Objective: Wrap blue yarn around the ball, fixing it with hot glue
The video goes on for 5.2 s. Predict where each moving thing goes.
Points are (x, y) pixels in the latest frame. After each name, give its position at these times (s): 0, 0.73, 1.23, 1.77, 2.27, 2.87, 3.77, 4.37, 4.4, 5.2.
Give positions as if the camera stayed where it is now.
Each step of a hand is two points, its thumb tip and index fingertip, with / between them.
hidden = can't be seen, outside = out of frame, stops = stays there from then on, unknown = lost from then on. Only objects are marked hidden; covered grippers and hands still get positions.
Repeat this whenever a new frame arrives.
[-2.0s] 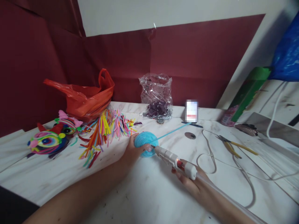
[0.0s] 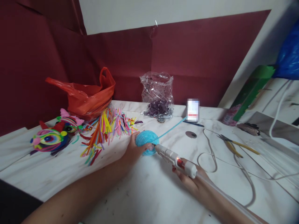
white hot glue gun: (178, 161) (177, 161) (177, 162) (176, 163) (177, 163) (177, 163) (181, 151) (184, 148) (184, 148) (186, 146)
left hand: (150, 144)/(141, 133) (149, 142)/(140, 133) (149, 141)/(139, 133) (148, 141)/(139, 133) (149, 141)/(139, 133) (149, 141)/(140, 133) (145, 138)/(137, 132) (149, 140)/(140, 132) (149, 141)/(140, 132) (156, 151)/(144, 134)
right hand: (178, 170)/(177, 173) (178, 170)/(176, 174) (178, 171)/(175, 174) (176, 171)/(176, 175) (177, 172)/(178, 175) (176, 170)/(178, 175) (187, 162)/(184, 161) (192, 157)/(188, 149) (193, 157)/(188, 148) (168, 154)/(165, 156)

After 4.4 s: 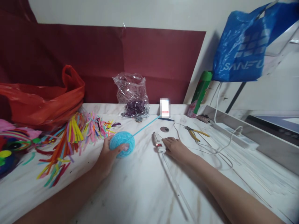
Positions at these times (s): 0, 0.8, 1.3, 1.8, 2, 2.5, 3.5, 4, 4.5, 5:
blue yarn-wrapped ball: (122, 144) (128, 147) (129, 147) stops
left hand: (125, 143)/(115, 136) (132, 153)/(119, 138) (133, 154)/(119, 136) (132, 153)/(121, 138) (135, 155)/(121, 137) (133, 154)/(122, 140) (133, 151)/(122, 138) (134, 154)/(123, 138) (132, 151)/(121, 136) (135, 154)/(123, 137)
right hand: (166, 150)/(162, 143) (142, 153)/(140, 155) (138, 152)/(140, 157) stops

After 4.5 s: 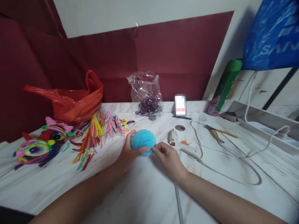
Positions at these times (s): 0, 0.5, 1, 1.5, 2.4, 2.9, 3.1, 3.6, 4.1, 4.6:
blue yarn-wrapped ball: (143, 142) (144, 144) (144, 143) (143, 142) (146, 144) (145, 145) (144, 144) (145, 144) (145, 146) (138, 139)
left hand: (146, 146)/(135, 132) (149, 150)/(138, 133) (148, 149)/(136, 135) (147, 147)/(135, 133) (148, 148)/(138, 134) (151, 152)/(140, 134) (149, 148)/(139, 134) (149, 150)/(138, 135) (149, 151)/(138, 135) (134, 136)/(133, 131)
right hand: (153, 147)/(155, 153) (154, 149)/(155, 152) (154, 147)/(155, 151) (154, 147)/(154, 151) (154, 147)/(157, 153) (153, 149)/(156, 153) (154, 147)/(155, 151) (155, 146)/(155, 153) (155, 149)/(155, 150) (163, 145)/(162, 146)

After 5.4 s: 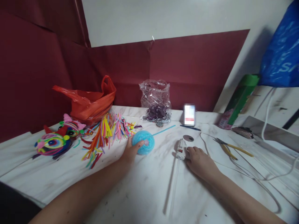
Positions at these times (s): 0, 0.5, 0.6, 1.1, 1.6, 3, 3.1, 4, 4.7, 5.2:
white hot glue gun: (181, 149) (178, 157) (177, 160) stops
left hand: (143, 141)/(138, 135) (144, 141)/(138, 136) (146, 143)/(139, 136) (147, 144)/(140, 136) (147, 144)/(139, 136) (147, 144)/(140, 136) (147, 144)/(140, 136) (147, 144)/(140, 136) (148, 145)/(141, 136) (149, 146)/(141, 136)

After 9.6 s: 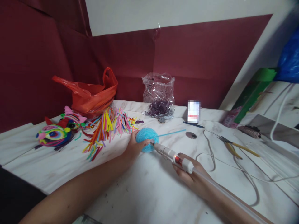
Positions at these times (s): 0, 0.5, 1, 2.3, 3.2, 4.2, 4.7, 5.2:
blue yarn-wrapped ball: (148, 139) (147, 139) (148, 140) (145, 137) (148, 140) (150, 141) (154, 143) (151, 142)
white hot glue gun: (175, 158) (175, 160) (178, 155) (184, 158) (182, 149) (185, 145) stops
left hand: (149, 139)/(141, 131) (149, 139)/(141, 132) (150, 140)/(142, 131) (145, 135)/(139, 130) (148, 139)/(143, 131) (153, 147)/(144, 130) (156, 149)/(146, 133) (154, 146)/(143, 131)
right hand: (175, 165)/(180, 171) (175, 165)/(180, 171) (178, 162)/(181, 169) (182, 162)/(186, 168) (188, 157)/(188, 156) (161, 146)/(162, 151) stops

